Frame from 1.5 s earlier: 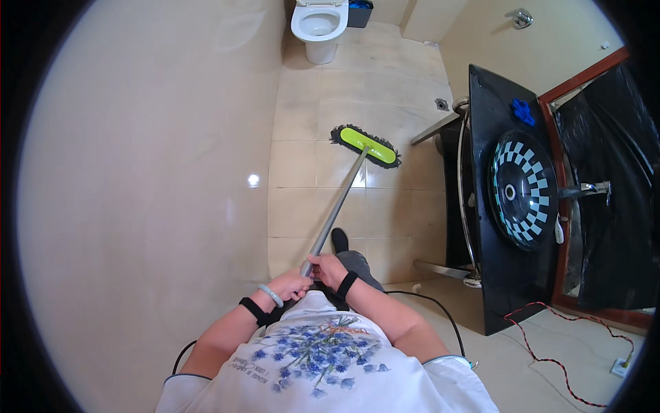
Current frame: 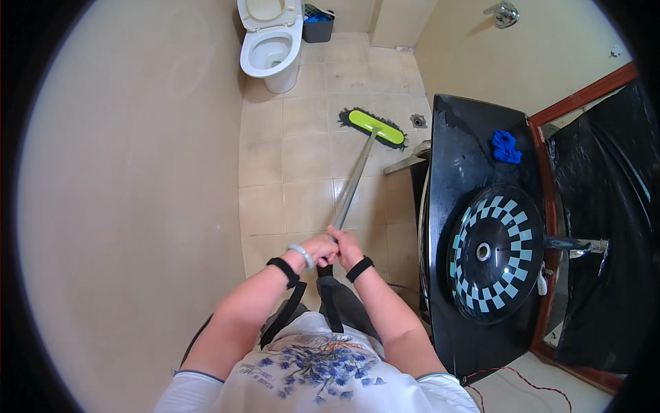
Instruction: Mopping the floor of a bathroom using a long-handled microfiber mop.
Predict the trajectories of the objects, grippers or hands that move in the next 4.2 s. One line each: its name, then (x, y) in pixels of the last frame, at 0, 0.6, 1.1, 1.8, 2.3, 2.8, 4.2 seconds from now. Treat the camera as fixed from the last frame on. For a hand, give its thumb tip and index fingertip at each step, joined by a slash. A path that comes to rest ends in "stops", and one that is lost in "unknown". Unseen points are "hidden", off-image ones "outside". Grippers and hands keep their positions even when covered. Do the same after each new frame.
long-handled mop with green head: (375, 129) (380, 138) (349, 137) (292, 119) (246, 152) (232, 139) (220, 141)
left hand: (338, 255)/(334, 255) (344, 269)/(340, 269) (304, 273)/(301, 275) (287, 254)/(287, 254) (260, 295)/(261, 293) (250, 262)/(251, 259) (239, 259)/(239, 265)
right hand: (331, 228)/(330, 235) (333, 240)/(334, 244) (297, 250)/(296, 254) (280, 239)/(278, 244) (250, 281)/(251, 288) (245, 252)/(245, 261) (233, 252)/(236, 260)

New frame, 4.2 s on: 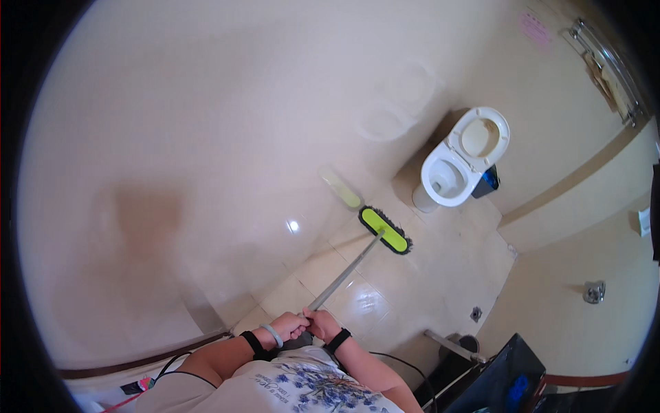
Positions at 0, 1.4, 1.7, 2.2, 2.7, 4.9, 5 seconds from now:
long-handled mop with green head: (383, 230) (390, 246) (419, 237) (439, 266) (475, 251) (493, 213) (492, 215)
left hand: (309, 323)/(304, 327) (300, 333)/(294, 333) (349, 316)/(344, 316) (337, 340)/(332, 339) (406, 309)/(406, 305) (427, 266)/(422, 267) (422, 267)/(417, 268)
right hand: (304, 309)/(300, 315) (311, 304)/(307, 305) (357, 293)/(353, 293) (344, 316)/(340, 316) (410, 294)/(403, 294) (421, 257)/(413, 259) (416, 258)/(407, 260)

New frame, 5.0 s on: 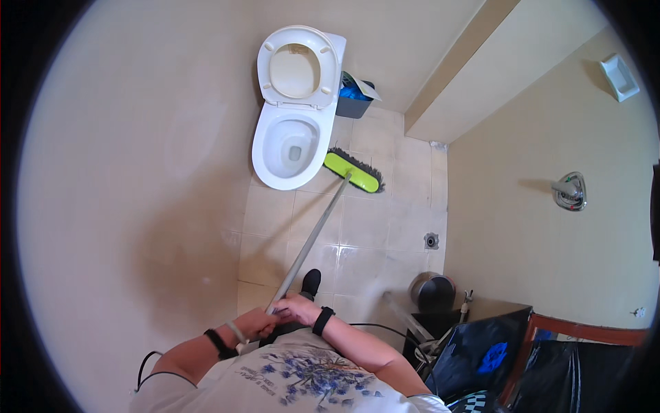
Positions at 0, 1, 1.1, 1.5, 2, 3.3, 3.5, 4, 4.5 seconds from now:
long-handled mop with green head: (350, 173) (398, 136) (397, 137) (377, 176) (376, 198) (435, 170) (448, 161) (449, 162) (443, 182)
left hand: (280, 320)/(275, 325) (350, 217)/(345, 218) (340, 224)/(334, 225) (274, 296)/(267, 299) (254, 315)/(244, 319) (345, 253)/(339, 254) (371, 235)/(368, 236) (364, 242)/(359, 244) (341, 271)/(333, 272)
right hand: (275, 303)/(272, 305) (346, 256)/(345, 252) (339, 259)/(338, 255) (295, 261)/(290, 265) (280, 266)/(278, 267) (345, 236)/(341, 235) (374, 220)/(371, 219) (365, 226)/(362, 226) (336, 247)/(330, 252)

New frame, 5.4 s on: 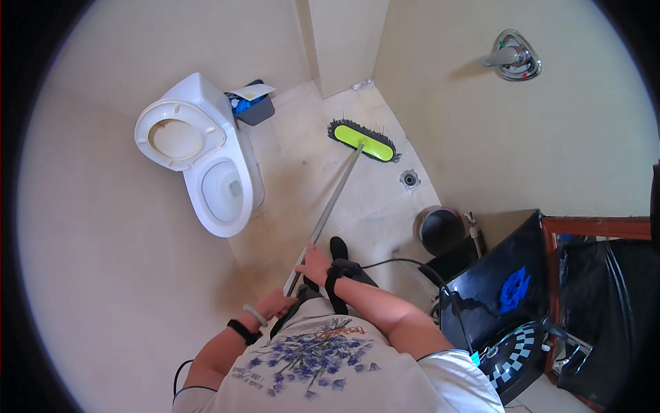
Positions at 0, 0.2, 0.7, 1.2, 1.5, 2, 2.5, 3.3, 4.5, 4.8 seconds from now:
long-handled mop with green head: (362, 145) (356, 167) (357, 172) (387, 149) (365, 170) (302, 210) (299, 234) (364, 217) (355, 228) (394, 209)
left hand: (297, 301)/(288, 307) (275, 328)/(268, 331) (269, 312)/(271, 287) (312, 266)/(313, 245) (269, 294)/(272, 275) (234, 360)/(229, 342) (221, 366)/(221, 346) (249, 335)/(252, 317) (251, 338)/(255, 317) (290, 313)/(294, 293)
right hand: (299, 266)/(301, 256) (293, 288)/(289, 281) (292, 272)/(285, 270) (328, 240)/(324, 225) (286, 270)/(284, 251) (254, 329)/(243, 318) (244, 324)/(241, 319) (283, 295)/(283, 294) (278, 299)/(276, 298) (318, 272)/(317, 272)

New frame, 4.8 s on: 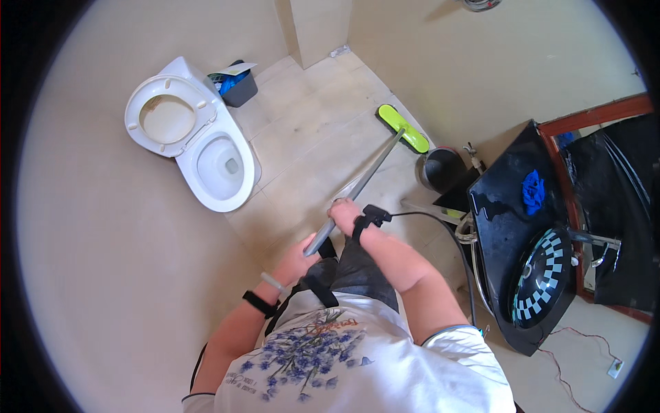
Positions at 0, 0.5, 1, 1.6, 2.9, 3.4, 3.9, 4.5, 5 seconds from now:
long-handled mop with green head: (402, 130) (385, 155) (406, 124) (332, 136) (314, 128) (285, 104) (368, 77) (280, 105) (257, 72)
left hand: (318, 258)/(318, 236) (281, 300)/(280, 276) (335, 246)/(332, 227) (274, 314)/(266, 290) (302, 326)/(285, 305) (290, 258)/(278, 240) (323, 200)/(316, 180) (300, 272)/(280, 256) (249, 191)/(240, 174)
right hand: (336, 218)/(334, 218) (303, 260)/(300, 260) (359, 195)/(363, 189) (284, 247)/(286, 251) (297, 254)/(297, 260) (285, 214)/(285, 216) (337, 156)/(336, 157) (283, 215)/(282, 219) (258, 159)/(258, 163)

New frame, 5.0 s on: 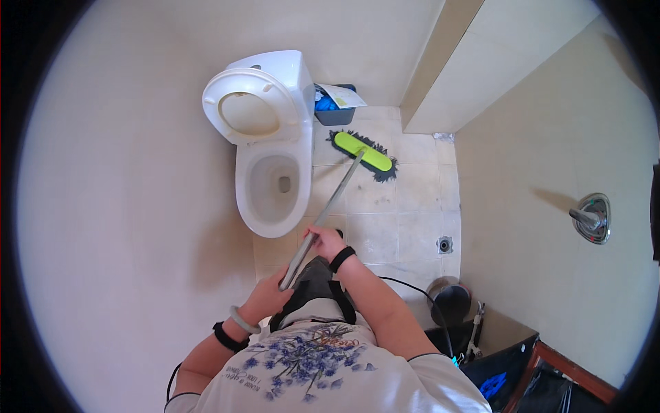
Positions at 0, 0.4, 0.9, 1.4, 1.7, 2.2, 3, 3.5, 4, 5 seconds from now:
long-handled mop with green head: (362, 152) (428, 169) (401, 194) (431, 197) (460, 209) (438, 242) (463, 253) (455, 254) (452, 256) (480, 270)
left hand: (289, 292)/(289, 265) (313, 253)/(322, 230) (239, 280)/(249, 257) (281, 234)/(299, 214) (339, 244)/(354, 228) (275, 259)/(295, 242) (292, 254)/(317, 238) (306, 262)/(327, 244) (299, 258)/(320, 241) (325, 268)/(350, 249)
right hand: (311, 228)/(308, 231) (356, 211)/(355, 212) (296, 240)/(291, 240) (335, 210)/(332, 210) (384, 220)/(382, 218) (331, 239)/(329, 239) (350, 235)/(345, 236) (355, 238)/(351, 240) (352, 237)/(350, 238) (391, 251)/(389, 250)

